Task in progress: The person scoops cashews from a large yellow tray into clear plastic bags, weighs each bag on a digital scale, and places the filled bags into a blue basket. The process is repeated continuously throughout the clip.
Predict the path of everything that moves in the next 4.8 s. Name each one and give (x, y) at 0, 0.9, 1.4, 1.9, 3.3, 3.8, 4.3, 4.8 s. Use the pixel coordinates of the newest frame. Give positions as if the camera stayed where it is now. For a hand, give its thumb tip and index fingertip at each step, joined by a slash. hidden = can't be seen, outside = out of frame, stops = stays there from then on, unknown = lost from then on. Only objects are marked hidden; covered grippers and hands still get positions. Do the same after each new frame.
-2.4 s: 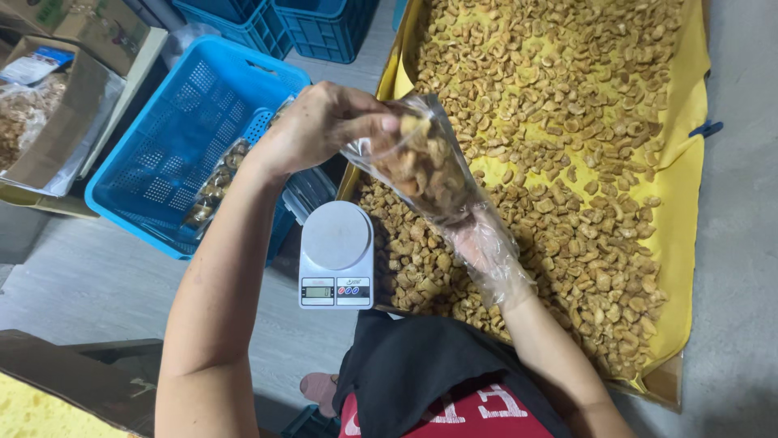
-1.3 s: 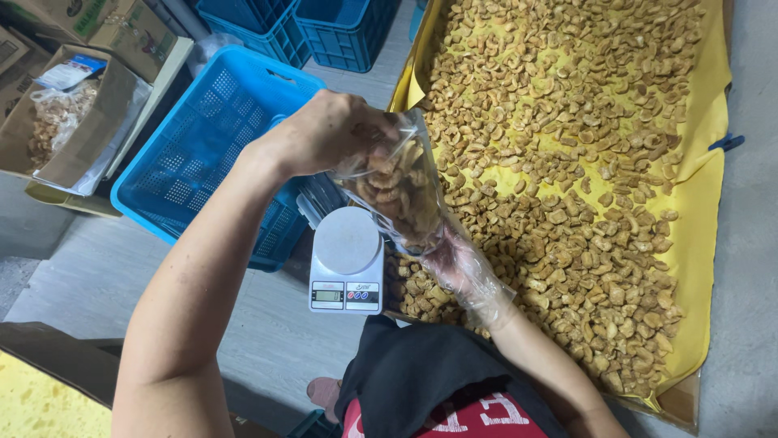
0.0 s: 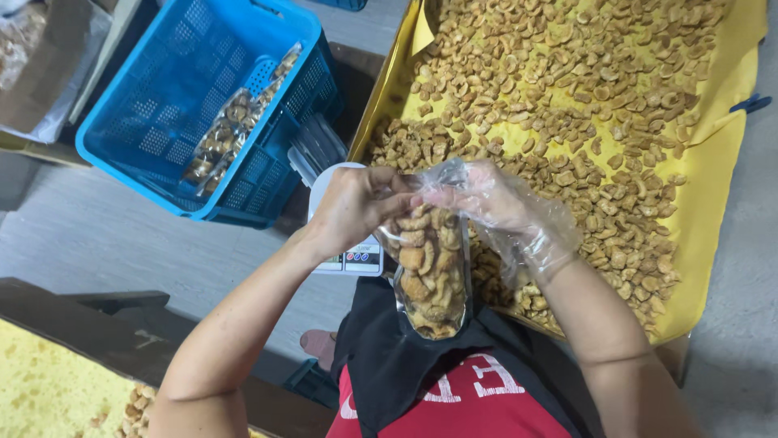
clear plastic bag full of cashews: (429, 265) (428, 267) (404, 266) (183, 64) hidden hidden hidden hidden
left hand: (419, 198)/(409, 198) (426, 200)/(420, 190) (361, 220)/(351, 203) (147, 76)/(156, 30) (356, 108)/(355, 114) (513, 260)/(531, 251) (391, 154)/(400, 148) (314, 170)/(310, 171)
right hand: (426, 194)/(417, 182) (453, 187)/(447, 177) (413, 200)/(405, 195) (229, 29)/(225, 11) (384, 155)/(382, 136) (431, 242)/(431, 206) (441, 218)/(441, 199) (432, 217)/(438, 202)

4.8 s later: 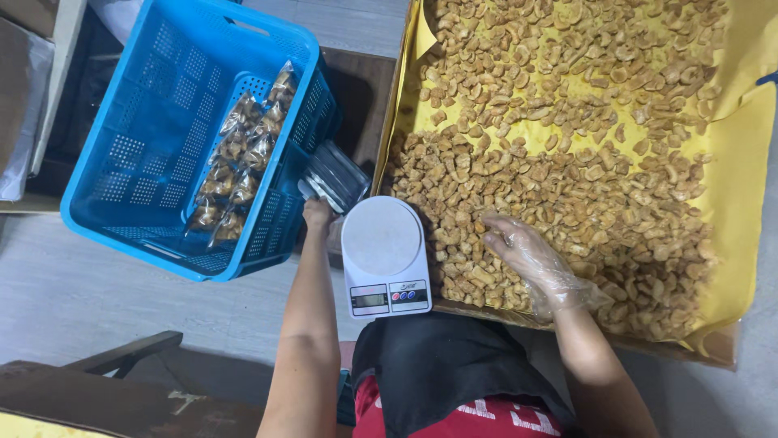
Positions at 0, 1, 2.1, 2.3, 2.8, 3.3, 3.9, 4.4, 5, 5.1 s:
clear silvery plastic pouch: hidden hidden (558, 189) (567, 173) (536, 206) (532, 204) (560, 214) (562, 214) (577, 215) (613, 224)
left hand: (324, 193)/(319, 193) (523, 240)/(516, 242) (520, 226)/(523, 185) (517, 219)/(512, 176) (467, 186)/(457, 170) (471, 184)/(459, 177) (474, 181)/(480, 189) (487, 187)/(488, 199) (489, 187)/(489, 190) (517, 195)/(516, 191)
right hand: (484, 237)/(483, 217) (526, 234)/(517, 235) (569, 203)/(547, 217) (558, 216)/(549, 200) (621, 226)/(601, 214) (602, 229)/(577, 228) (638, 234)/(619, 232) (645, 230)/(627, 226) (655, 232)/(638, 227) (646, 233)/(628, 227)

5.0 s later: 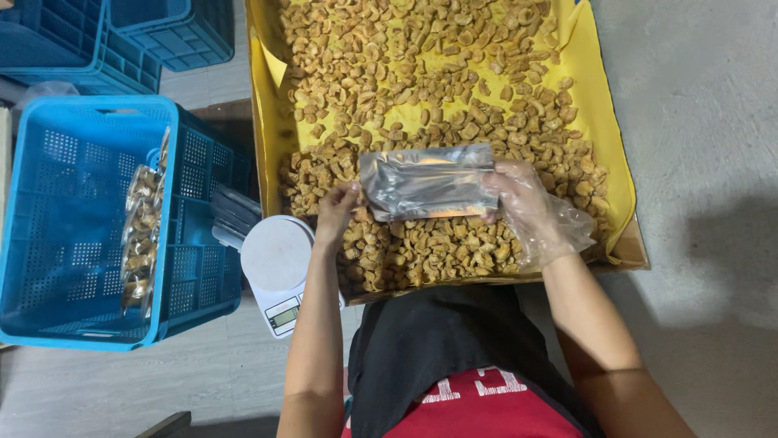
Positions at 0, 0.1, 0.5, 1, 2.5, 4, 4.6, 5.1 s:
clear silvery plastic pouch: (428, 183) (440, 181) (432, 176) (407, 179) (429, 201) (430, 216) (412, 217) (359, 240)
left hand: (356, 182)/(362, 184) (371, 182)/(374, 178) (397, 180)/(422, 162) (376, 197)/(393, 158) (400, 224)/(405, 186) (408, 246)/(407, 209) (388, 249)/(386, 210) (338, 278)/(338, 237)
right hand: (475, 177)/(467, 176) (466, 180)/(456, 179) (445, 184)/(441, 158) (585, 175)/(581, 166) (560, 155)/(577, 137) (561, 121)/(554, 118) (534, 130)/(523, 135) (330, 142)/(330, 136)

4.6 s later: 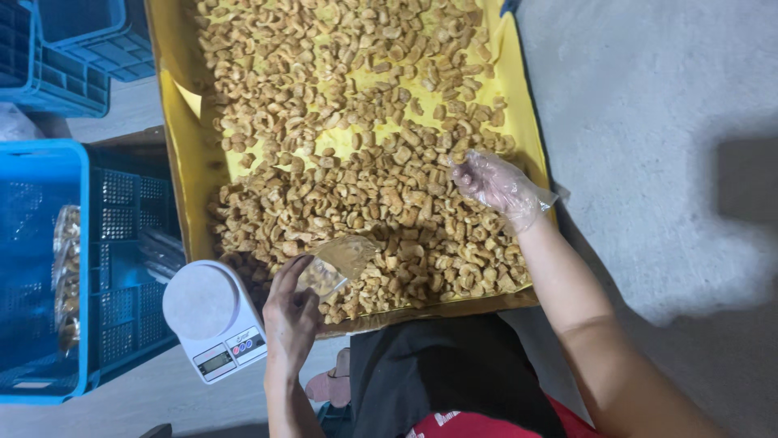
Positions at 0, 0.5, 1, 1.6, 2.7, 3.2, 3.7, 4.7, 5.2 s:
clear silvery plastic pouch: (336, 264) (281, 293) (238, 290) (240, 278) (326, 254) (311, 278) (311, 276) (328, 273) (331, 272)
left hand: (311, 300)/(307, 259) (260, 333)/(259, 290) (224, 339)/(225, 294) (227, 322)/(224, 281) (301, 285)/(304, 245) (286, 309)/(284, 269) (287, 310)/(284, 268) (304, 305)/(304, 267) (305, 306)/(305, 267)
right hand: (471, 155)/(462, 159) (268, 172)/(269, 165) (233, 147)/(220, 145) (301, 113)/(299, 98) (376, 243)/(377, 229) (427, 185)/(430, 163) (443, 140)/(445, 128) (468, 141)/(469, 143) (477, 132)/(472, 128)

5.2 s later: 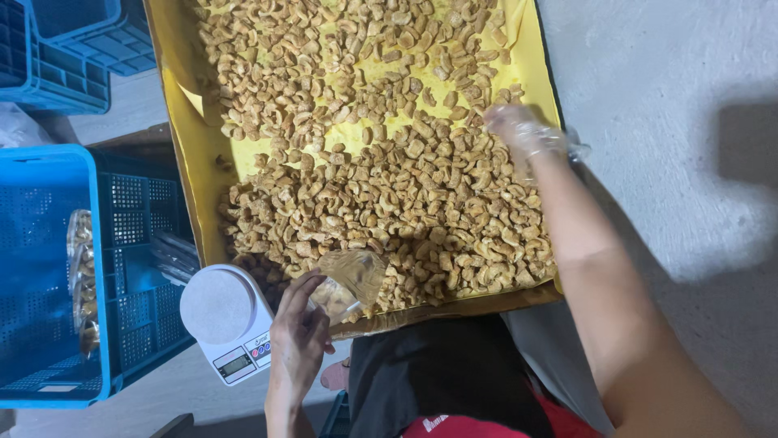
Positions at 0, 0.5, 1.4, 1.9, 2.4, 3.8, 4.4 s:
clear silvery plastic pouch: (348, 283) (341, 291) (315, 299) (278, 326) (247, 332) (362, 235) (352, 240)
left hand: (322, 320)/(321, 279) (315, 329)/(314, 289) (291, 334)/(292, 292) (262, 363)/(262, 319) (239, 367)/(238, 323) (330, 252)/(337, 217) (321, 260)/(323, 225)
right hand: (496, 126)/(490, 120) (465, 131)/(460, 125) (398, 173)/(384, 162) (275, 184)/(275, 170) (255, 140)/(237, 121) (527, 203)/(529, 201) (534, 216)/(543, 208)

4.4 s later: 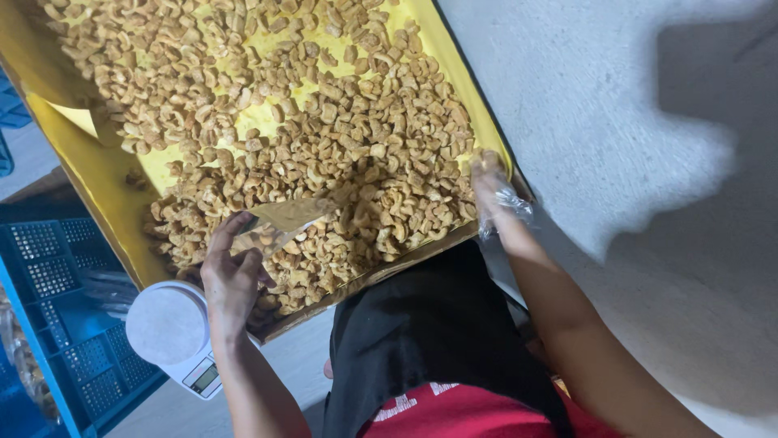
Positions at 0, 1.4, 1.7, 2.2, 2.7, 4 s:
clear silvery plastic pouch: (283, 224) (315, 218) (322, 194) (310, 189) (290, 235) (294, 216)
handful of cashews: (484, 164) (373, 154) (319, 157) hidden hidden hidden
left hand: (255, 253)/(247, 216) (312, 238)/(299, 197) (335, 207)/(313, 168) (319, 204)/(296, 164) (286, 243)/(266, 197) (298, 244)/(277, 190)
right hand: (466, 157)/(474, 148) (399, 115)/(361, 123) (347, 105)/(305, 121) (321, 119)/(316, 97) (462, 173)/(486, 188) (412, 180)/(413, 154)

